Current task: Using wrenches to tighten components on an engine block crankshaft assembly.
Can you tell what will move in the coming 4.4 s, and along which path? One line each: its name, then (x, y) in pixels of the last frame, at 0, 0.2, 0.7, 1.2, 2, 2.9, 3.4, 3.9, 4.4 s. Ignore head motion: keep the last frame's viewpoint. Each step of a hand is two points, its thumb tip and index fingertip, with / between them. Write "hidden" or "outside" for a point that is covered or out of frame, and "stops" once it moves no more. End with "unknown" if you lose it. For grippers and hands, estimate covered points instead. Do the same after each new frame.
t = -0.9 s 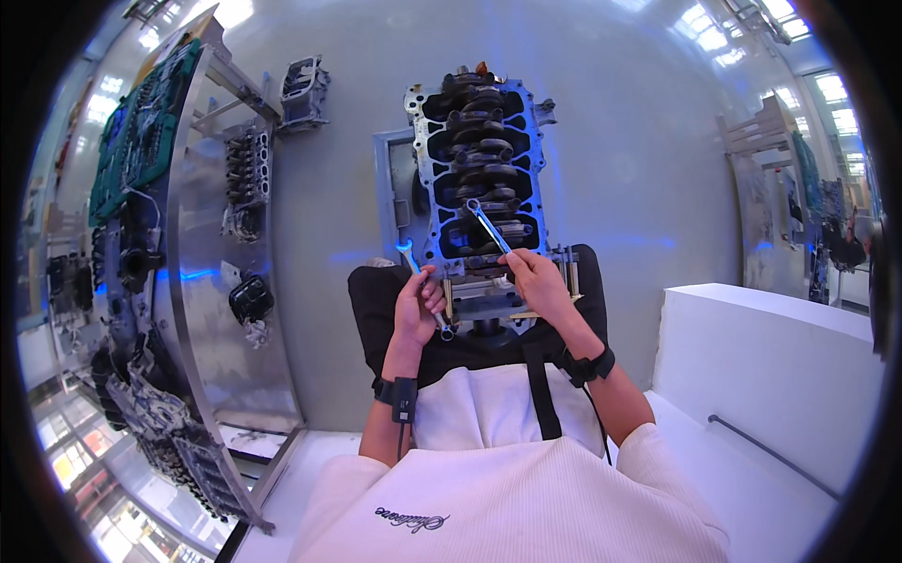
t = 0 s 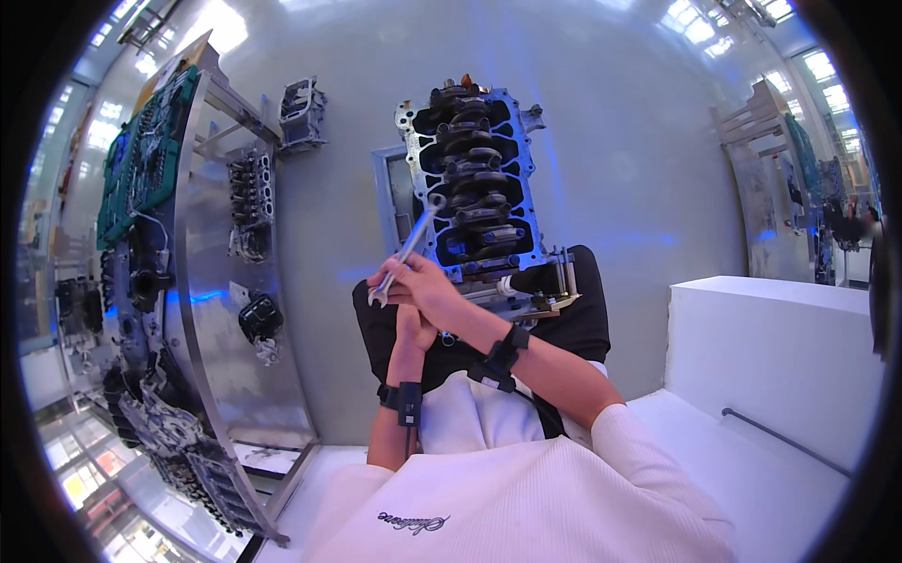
silver combination wrench: (409, 246) (408, 258) (497, 247) (438, 294) (493, 251) (410, 249) (493, 249) (490, 249) (445, 260)
right hand: (398, 264)/(389, 272) (409, 277)/(398, 283) (507, 256)/(503, 262) (444, 284)/(441, 305) (506, 257)/(506, 265) (408, 264)/(398, 270) (503, 259)/(498, 269) (496, 257)/(499, 273) (439, 264)/(432, 282)

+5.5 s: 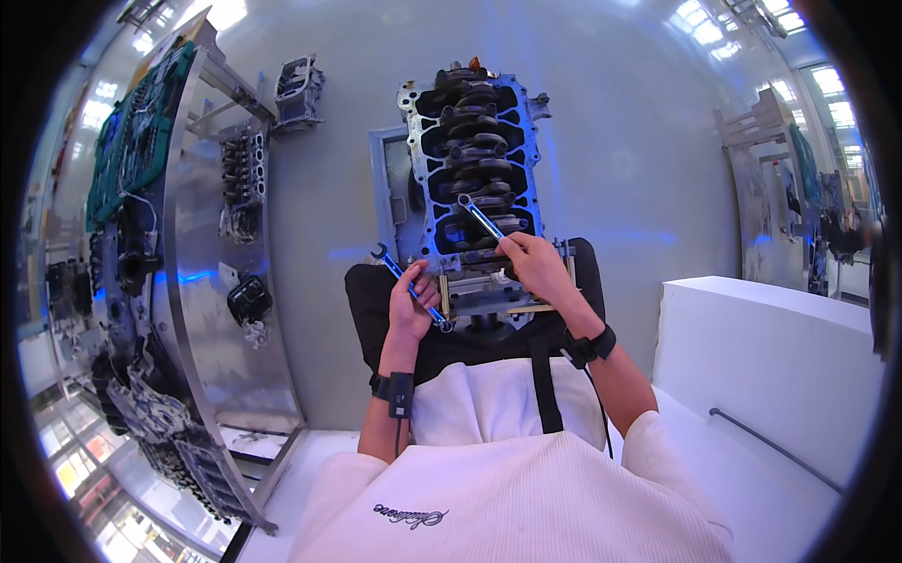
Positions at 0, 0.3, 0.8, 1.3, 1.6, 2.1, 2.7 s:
silver combination wrench: (498, 235) (488, 241) (394, 241) (491, 240) (496, 238) (492, 242) (425, 243)
right hand: (509, 244)/(506, 256) (495, 251)/(498, 269) (391, 257)/(383, 260) (502, 254)/(495, 262) (507, 251)/(504, 259) (497, 255)/(501, 272) (423, 268)/(416, 276)

